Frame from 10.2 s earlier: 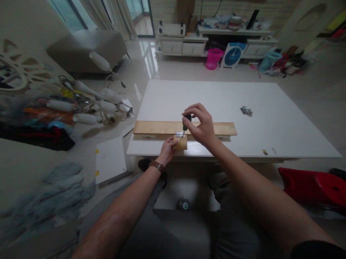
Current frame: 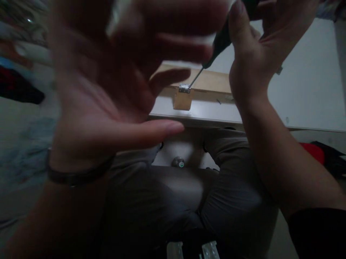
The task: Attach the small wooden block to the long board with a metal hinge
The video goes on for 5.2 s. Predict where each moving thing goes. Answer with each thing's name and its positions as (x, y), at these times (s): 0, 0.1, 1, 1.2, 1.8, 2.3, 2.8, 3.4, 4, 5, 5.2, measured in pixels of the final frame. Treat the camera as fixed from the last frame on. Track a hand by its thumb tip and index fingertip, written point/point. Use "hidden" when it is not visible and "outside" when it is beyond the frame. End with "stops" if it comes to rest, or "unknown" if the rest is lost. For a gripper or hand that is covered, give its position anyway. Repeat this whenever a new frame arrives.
green-handled screwdriver: (219, 45) (225, 34) (235, 76) (231, 75) (236, 78) (235, 78) (233, 76) (233, 72) (233, 71) (234, 65) (234, 66)
small metal screw: (219, 101) (219, 101) (219, 101) (219, 101) (247, 78) (246, 76) (256, 66) hidden hidden hidden hidden
right hand: (237, 8)/outside outside (235, 68)/(244, 52) (231, 70)/(236, 56) (234, 71)/(237, 59) (235, 70)/(237, 59) (237, 64)/(241, 51) (241, 55)/(244, 40) (242, 53)/(244, 37) (244, 48)/(253, 31) (242, 49)/(251, 32)

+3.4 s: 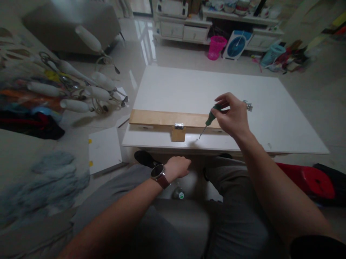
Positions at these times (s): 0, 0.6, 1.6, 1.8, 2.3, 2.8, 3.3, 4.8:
small metal screw: (198, 139) (199, 137) (197, 134) (197, 134) (193, 137) (186, 144) stops
left hand: (187, 171)/(187, 167) (188, 170)/(185, 167) (188, 154)/(186, 155) (187, 153)/(185, 155) (187, 149)/(183, 142) (190, 145)/(186, 144) (188, 144)/(184, 147) (191, 142)/(186, 147)
right hand: (213, 110)/(212, 102) (213, 109)/(212, 101) (212, 108)/(215, 101) (211, 109)/(214, 101) (210, 110)/(216, 99) (209, 110)/(216, 99) (210, 110)/(217, 98) (215, 105)/(220, 96)

